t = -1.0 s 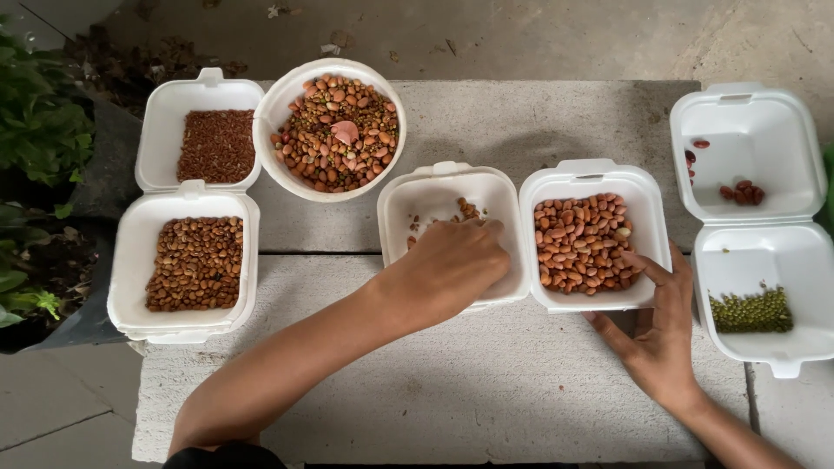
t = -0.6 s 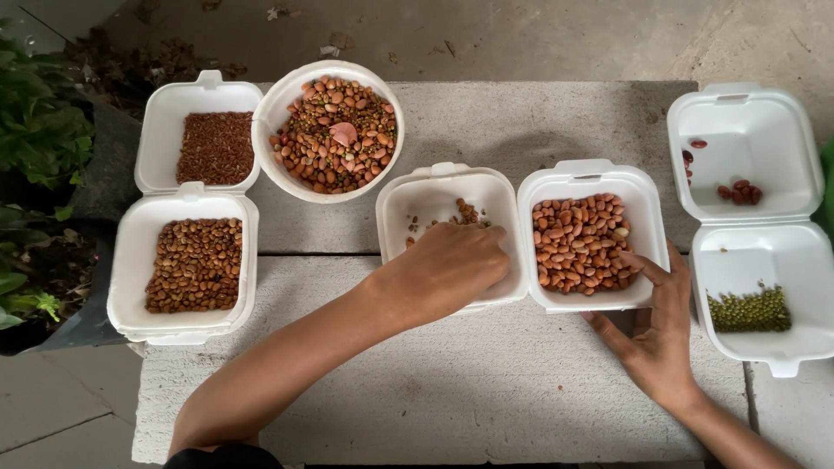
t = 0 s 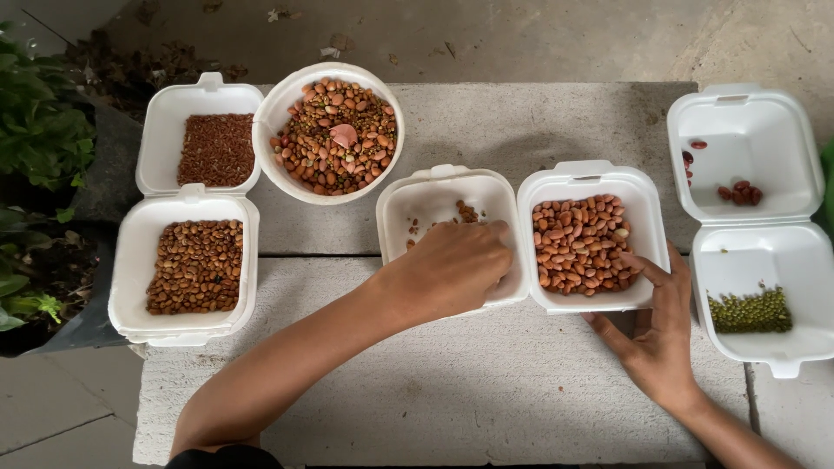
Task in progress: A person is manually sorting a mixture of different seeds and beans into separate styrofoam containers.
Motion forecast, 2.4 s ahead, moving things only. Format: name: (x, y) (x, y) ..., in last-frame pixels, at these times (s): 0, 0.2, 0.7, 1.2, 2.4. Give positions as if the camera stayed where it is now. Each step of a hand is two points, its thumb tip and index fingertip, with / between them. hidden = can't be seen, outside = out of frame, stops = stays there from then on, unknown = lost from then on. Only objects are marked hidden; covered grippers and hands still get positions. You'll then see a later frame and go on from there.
left hand: (481, 271)/(471, 287) (501, 267)/(473, 285) (534, 221)/(561, 207) (431, 225)/(425, 248) (416, 227)/(438, 232)

